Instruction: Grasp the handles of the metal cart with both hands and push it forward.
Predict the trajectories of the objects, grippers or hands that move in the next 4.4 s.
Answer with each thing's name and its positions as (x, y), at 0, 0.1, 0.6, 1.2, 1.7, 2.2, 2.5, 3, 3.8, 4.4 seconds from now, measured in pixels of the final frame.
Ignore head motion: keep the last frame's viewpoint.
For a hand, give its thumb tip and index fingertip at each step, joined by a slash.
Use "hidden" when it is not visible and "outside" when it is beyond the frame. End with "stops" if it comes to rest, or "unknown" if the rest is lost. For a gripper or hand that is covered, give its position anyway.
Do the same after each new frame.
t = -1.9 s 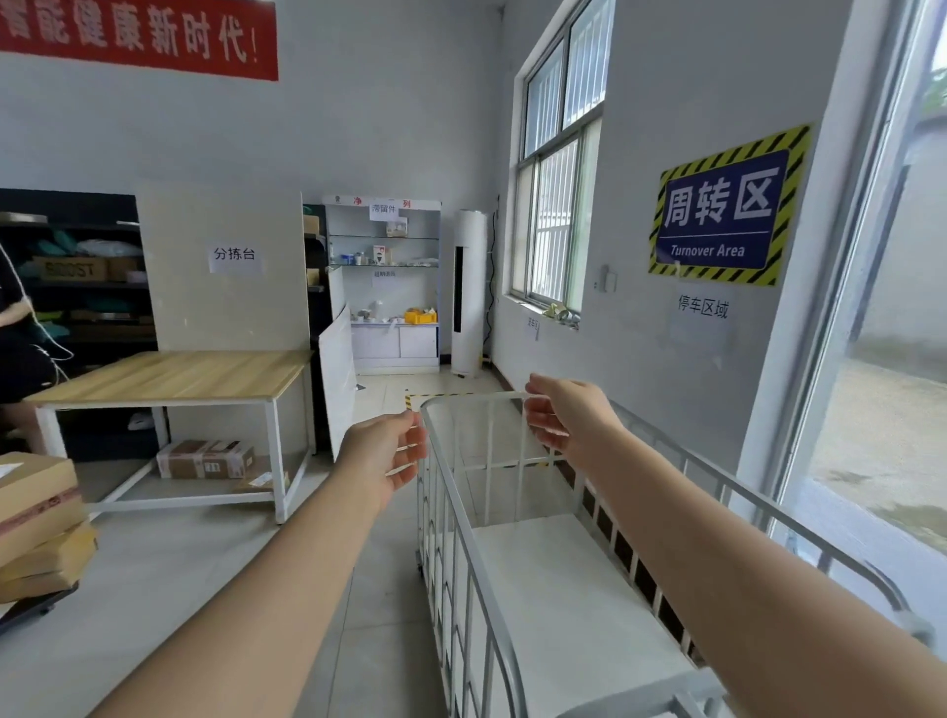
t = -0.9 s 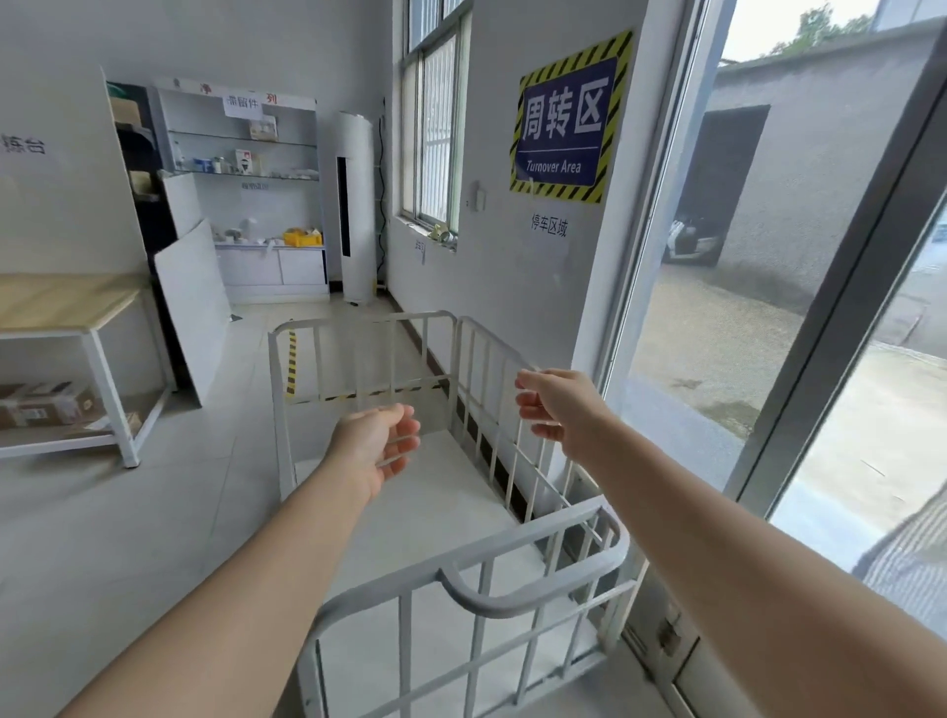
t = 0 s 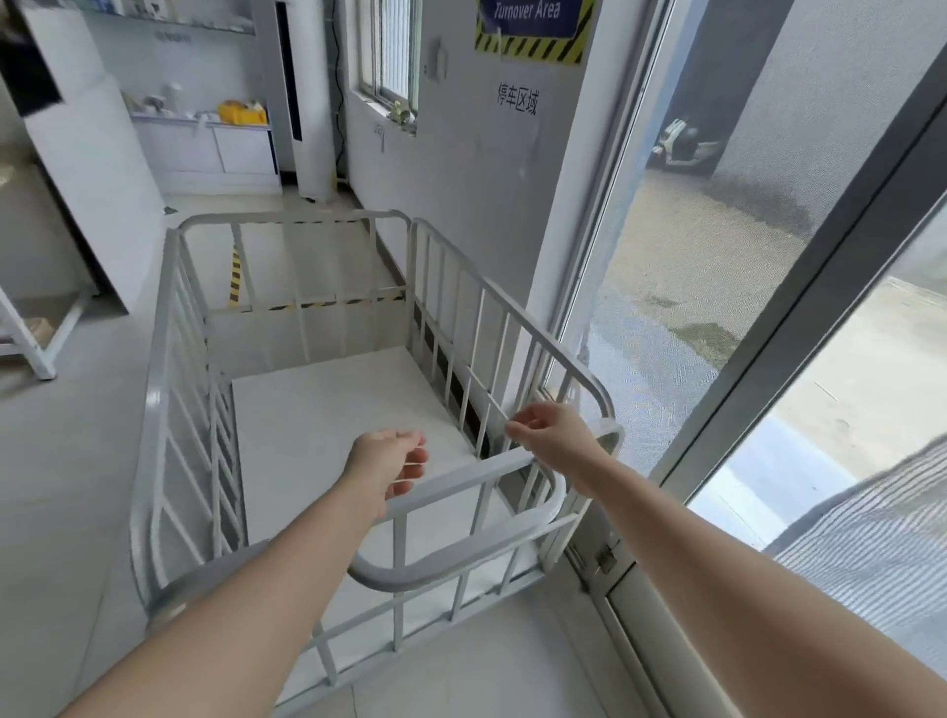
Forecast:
white metal cage cart: (355, 429) (355, 429) (365, 425) (364, 427) (360, 422) (352, 406) (342, 393) (337, 372) (334, 335) (315, 311)
left hand: (414, 438)/(427, 442) (422, 453)/(432, 460) (463, 537)/(450, 537) (452, 564)/(426, 560) (438, 549)/(414, 557) (412, 505)/(390, 513) (393, 468)/(373, 476) (377, 422)/(359, 430) (378, 348)/(364, 357) (341, 311)/(327, 319)
right hand: (506, 426)/(508, 430) (506, 442)/(508, 445) (535, 519)/(533, 505) (521, 529)/(525, 520) (508, 517)/(515, 514) (479, 477)/(488, 477) (454, 444)/(468, 446) (435, 406)/(448, 409) (424, 339)/(434, 342) (385, 304)/(395, 309)

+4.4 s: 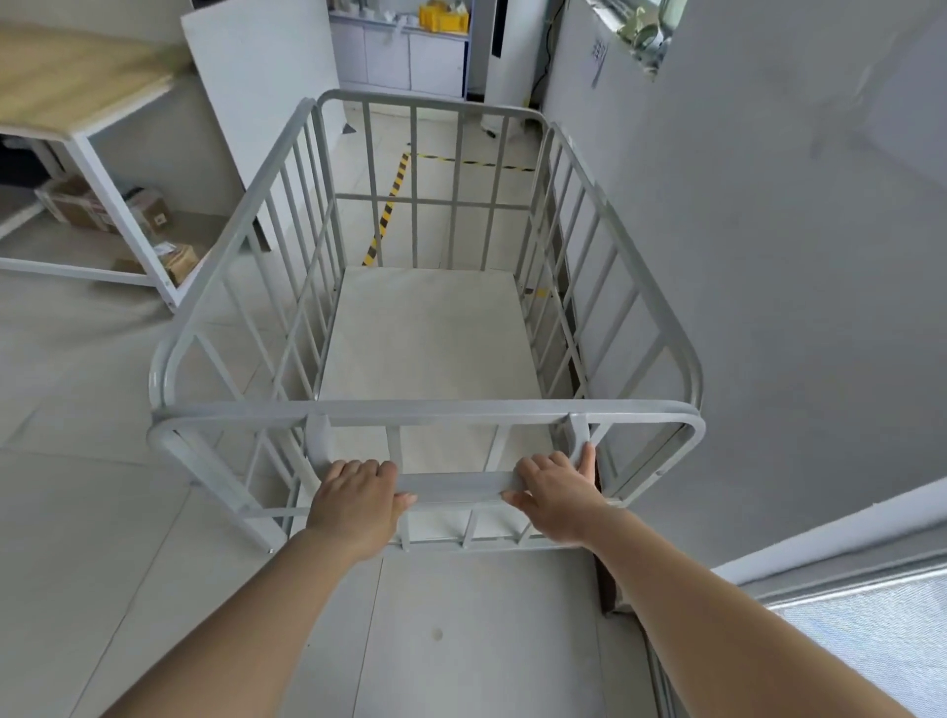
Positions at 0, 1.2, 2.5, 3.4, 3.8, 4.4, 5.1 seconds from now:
white metal cage cart: (429, 336) (396, 199) (353, 135) (351, 99) (369, 86) (375, 69) (382, 58)
left hand: (411, 486)/(387, 482) (364, 307)/(352, 312) (308, 220)/(299, 220) (315, 169)/(308, 175) (328, 149)/(323, 153) (337, 123)/(334, 127) (343, 104)/(338, 103)
right hand: (504, 484)/(522, 479) (429, 289)/(448, 310) (353, 194)/(378, 227) (347, 146)/(371, 175) (360, 125)/(381, 157) (360, 106)/(383, 135) (374, 110)/(388, 120)

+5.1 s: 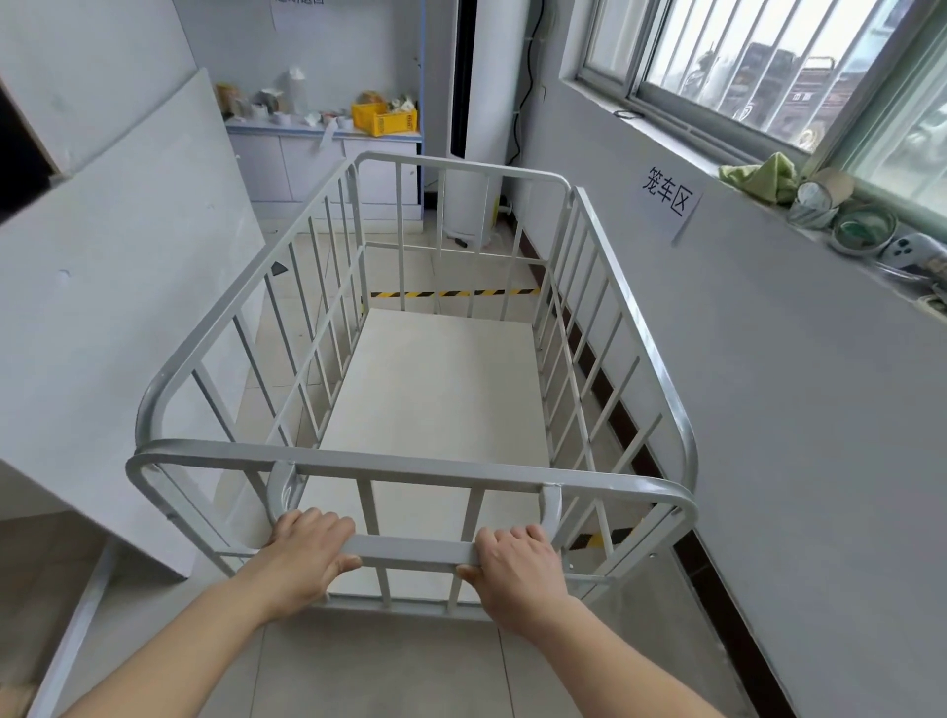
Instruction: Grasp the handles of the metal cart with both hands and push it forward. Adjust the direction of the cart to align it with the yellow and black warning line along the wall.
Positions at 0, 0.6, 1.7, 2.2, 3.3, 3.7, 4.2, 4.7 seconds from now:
white metal cage cart: (436, 385) (457, 336) (502, 292) (469, 288) (358, 280) (345, 276) (364, 283) (369, 282)
left hand: (365, 546)/(349, 543) (401, 464)/(387, 464) (491, 397)/(475, 399) (469, 396)/(464, 377) (291, 330)/(305, 333) (299, 333)/(312, 338) (312, 334)/(317, 336) (316, 339)/(318, 346)
right hand: (456, 557)/(487, 552) (478, 472)/(505, 474) (555, 395)/(568, 398) (527, 381)/(541, 388) (337, 342)/(368, 359) (343, 342)/(381, 360) (357, 350)/(385, 360) (354, 349)/(390, 366)

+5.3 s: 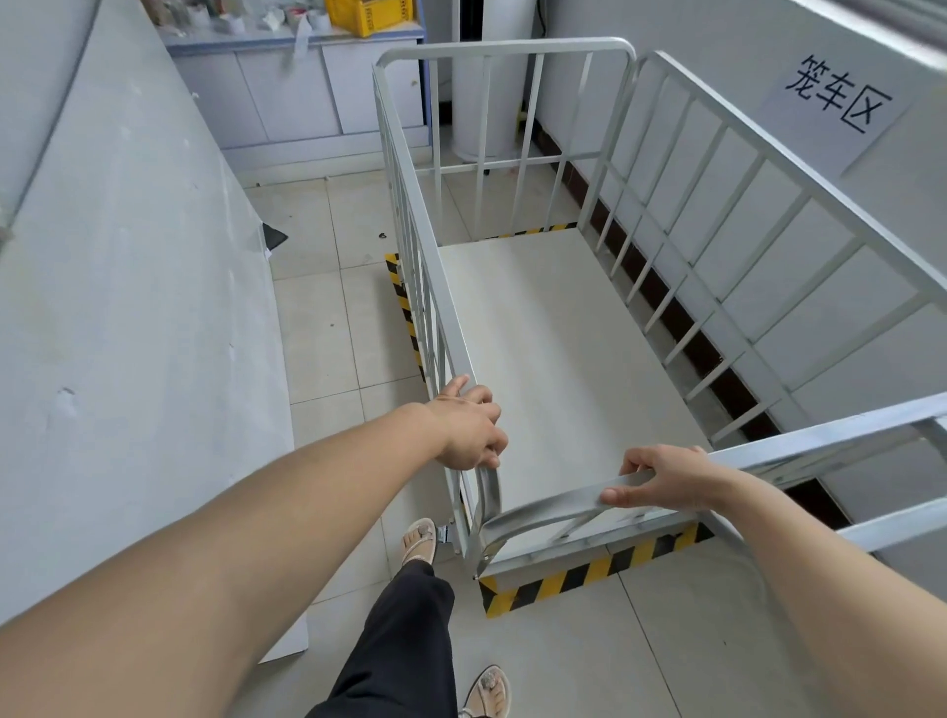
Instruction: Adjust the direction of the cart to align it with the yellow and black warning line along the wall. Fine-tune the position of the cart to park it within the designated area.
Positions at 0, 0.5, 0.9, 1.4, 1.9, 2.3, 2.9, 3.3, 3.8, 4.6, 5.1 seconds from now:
white metal cage cart: (555, 348) (560, 344) (563, 344) (554, 346) (549, 339) (546, 333) (545, 335) (548, 334) (555, 323) (676, 341) (731, 335)
left hand: (499, 456)/(492, 455) (496, 450)/(488, 451) (497, 451)/(485, 450) (496, 452)/(488, 451) (497, 455)/(489, 453) (497, 459)/(489, 460) (498, 458)/(491, 459) (500, 460)/(492, 462) (494, 457)/(487, 459) (731, 462)/(711, 483) (866, 429)/(831, 436)
right hand: (596, 491)/(620, 483) (594, 483)/(618, 476) (597, 487)/(621, 479) (601, 491)/(621, 483) (602, 497)/(619, 486) (604, 501)/(617, 487) (603, 503)/(618, 489) (607, 503)/(620, 489) (600, 498)/(620, 489) (759, 469)/(746, 445) (902, 424)/(886, 421)

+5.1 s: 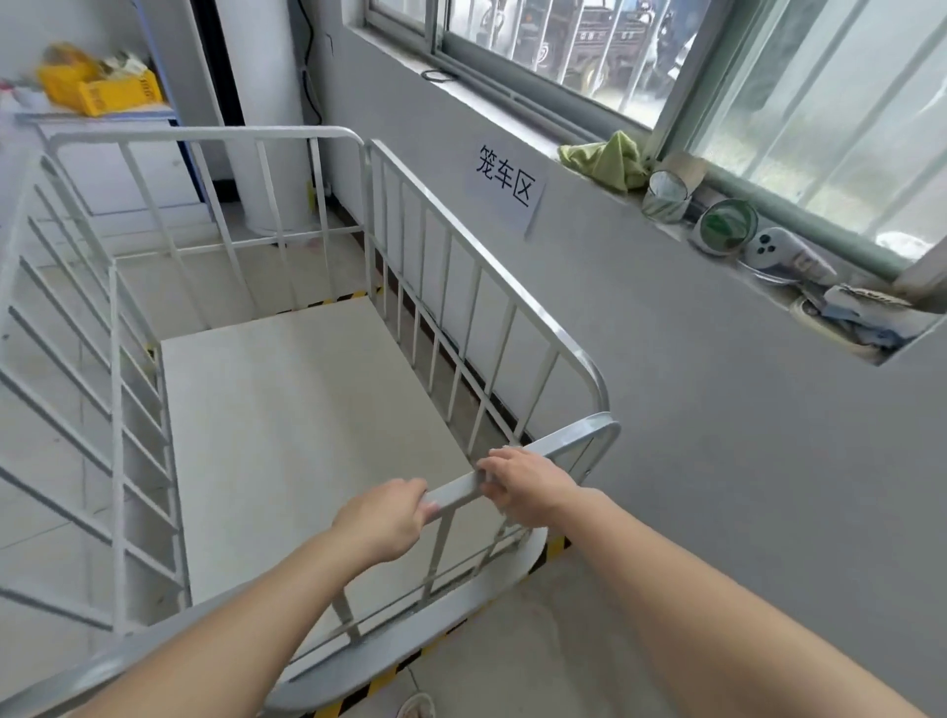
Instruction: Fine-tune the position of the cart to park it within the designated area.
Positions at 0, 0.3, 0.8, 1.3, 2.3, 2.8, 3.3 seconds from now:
white metal cage cart: (303, 422) (342, 401) (411, 383) (444, 384) (463, 380) (455, 382) (455, 377)
left hand: (436, 497)/(422, 507) (492, 470)/(469, 487) (484, 478)/(469, 497) (449, 520)/(429, 538) (424, 507)/(421, 504) (414, 514)/(413, 511) (418, 512)/(412, 511)
right hand: (480, 481)/(481, 477) (536, 451)/(528, 441) (551, 447)/(555, 447) (527, 476)/(530, 474) (500, 471)/(522, 479) stops

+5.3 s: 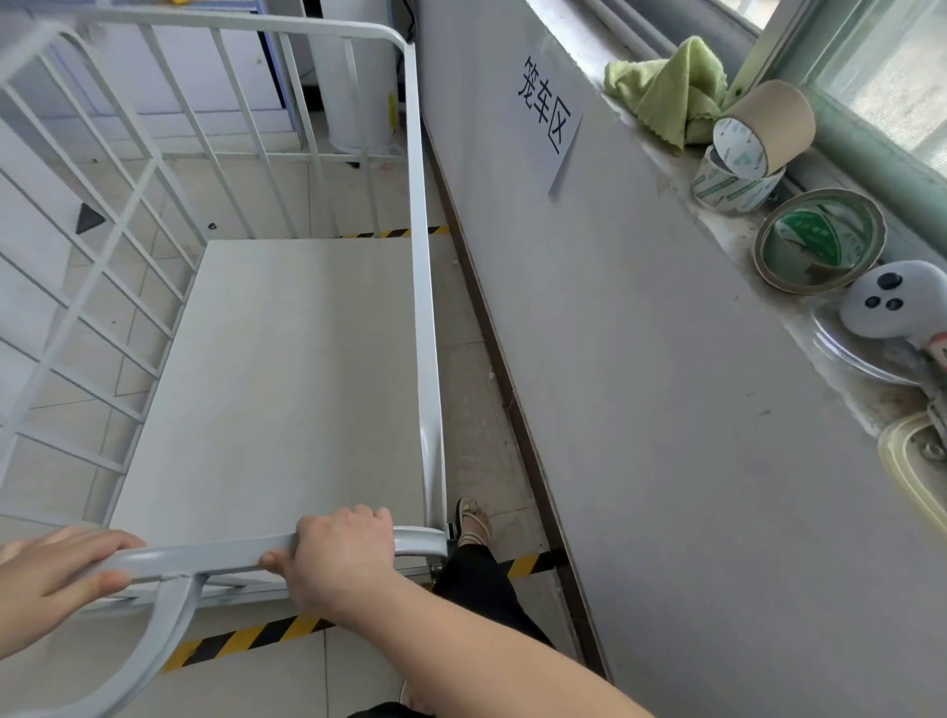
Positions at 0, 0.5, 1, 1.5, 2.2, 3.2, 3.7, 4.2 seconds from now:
white metal cage cart: (281, 378) (273, 376) (272, 384) (271, 395) (232, 385) (12, 429) stops
left hand: (120, 593)/(136, 568) (120, 567)/(160, 539) (124, 567)/(162, 541) (120, 569)/(157, 542) (140, 555)/(151, 555) outside outside outside
right hand: (267, 543)/(321, 551) (269, 540)/(318, 547) (266, 540)/(314, 550) (264, 539)/(313, 546) (262, 543)/(312, 550) (131, 565)/(247, 545) (144, 561)/(249, 550) (151, 554)/(251, 549)

